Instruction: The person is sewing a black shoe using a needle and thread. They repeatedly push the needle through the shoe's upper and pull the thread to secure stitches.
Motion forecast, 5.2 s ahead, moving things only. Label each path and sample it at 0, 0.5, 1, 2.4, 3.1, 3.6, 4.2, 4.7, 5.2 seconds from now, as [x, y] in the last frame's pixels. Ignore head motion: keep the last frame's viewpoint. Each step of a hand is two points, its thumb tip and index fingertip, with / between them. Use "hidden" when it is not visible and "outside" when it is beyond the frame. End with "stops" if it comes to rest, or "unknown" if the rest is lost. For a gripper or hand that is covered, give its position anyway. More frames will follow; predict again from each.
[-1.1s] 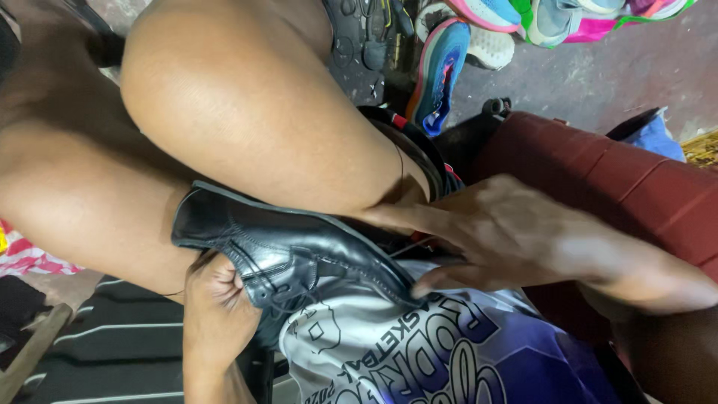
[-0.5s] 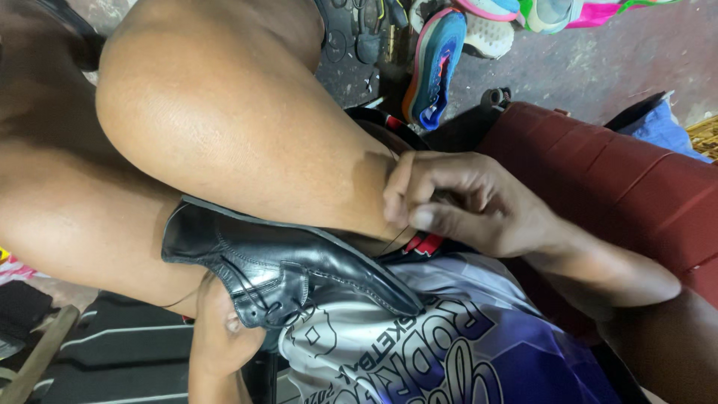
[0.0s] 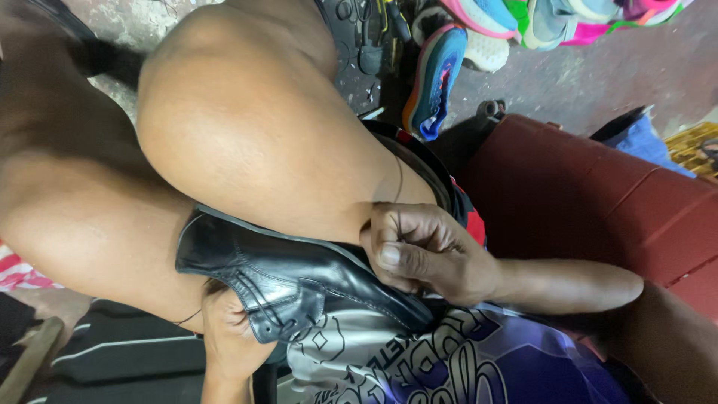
black leather shoe: [294, 276] [297, 268] [299, 274] [306, 286] hidden hidden hidden hidden [275, 276]
sewing awl with wooden handle: hidden hidden hidden [426, 269] [332, 373] [309, 391] [317, 380] [331, 346] [357, 278]
black thread: [399, 184] [397, 187] [401, 180] [422, 220] [383, 215] stops
left hand: [297, 298]/[287, 286] [280, 290]/[273, 289] [255, 305]/[254, 304] [363, 322]/[341, 278] unknown
right hand: [389, 248]/[405, 262] [377, 236]/[399, 253] [379, 237]/[406, 254] [434, 240]/[396, 268] [382, 368]/[349, 366] [365, 383]/[321, 381] [378, 367]/[330, 366] [387, 339]/[346, 335] [410, 285]/[364, 273]

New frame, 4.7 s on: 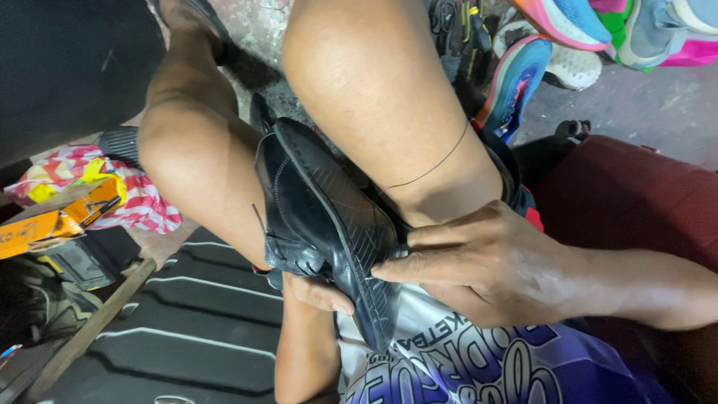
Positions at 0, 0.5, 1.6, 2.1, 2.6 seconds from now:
black leather shoe: hidden [329, 218] [341, 211] [341, 209] [360, 225]
sewing awl with wooden handle: [370, 277] [402, 230] hidden hidden [452, 217]
right hand: [424, 285]/[386, 267] [453, 245]/[410, 225] [472, 244]/[429, 220] [459, 220]/[426, 214] [481, 209]/[454, 205]

